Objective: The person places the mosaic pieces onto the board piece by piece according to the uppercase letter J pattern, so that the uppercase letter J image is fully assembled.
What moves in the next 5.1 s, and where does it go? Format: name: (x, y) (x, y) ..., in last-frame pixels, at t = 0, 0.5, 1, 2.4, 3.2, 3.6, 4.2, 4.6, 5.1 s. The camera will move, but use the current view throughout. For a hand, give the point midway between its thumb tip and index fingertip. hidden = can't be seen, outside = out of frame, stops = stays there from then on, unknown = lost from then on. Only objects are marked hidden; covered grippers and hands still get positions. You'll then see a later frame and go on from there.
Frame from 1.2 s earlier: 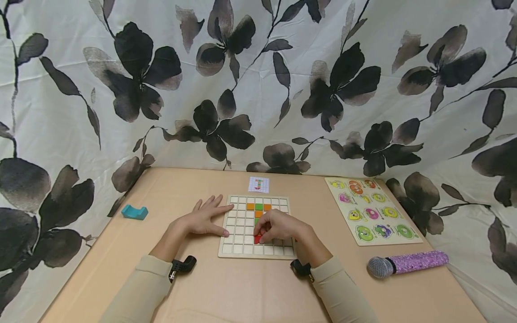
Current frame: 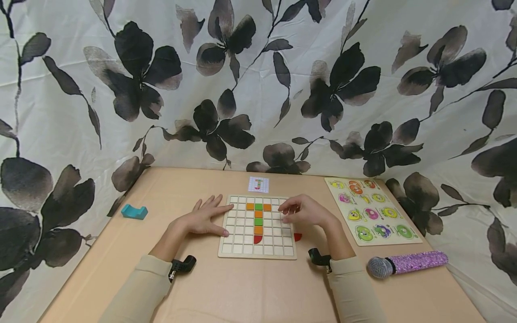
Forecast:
red quarter-circle mosaic piece: (298, 237) (298, 237) (298, 237) (299, 234) (298, 228) (298, 223) (290, 217) (279, 216) (267, 219)
right hand: (279, 217) (293, 227) (297, 234) (298, 235) (297, 230) (298, 225) (290, 218) (278, 217) (266, 221)

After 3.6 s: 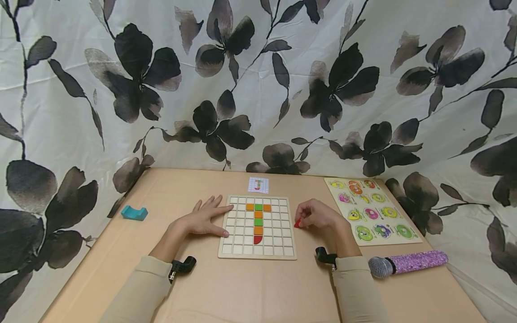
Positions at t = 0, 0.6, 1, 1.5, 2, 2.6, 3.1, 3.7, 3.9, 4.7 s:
red quarter-circle mosaic piece: (297, 223) (290, 217) (279, 216) (266, 219) (260, 221) (252, 231) (249, 237) stops
right hand: (298, 225) (290, 218) (278, 217) (266, 222) (258, 226) (250, 235) (248, 241) stops

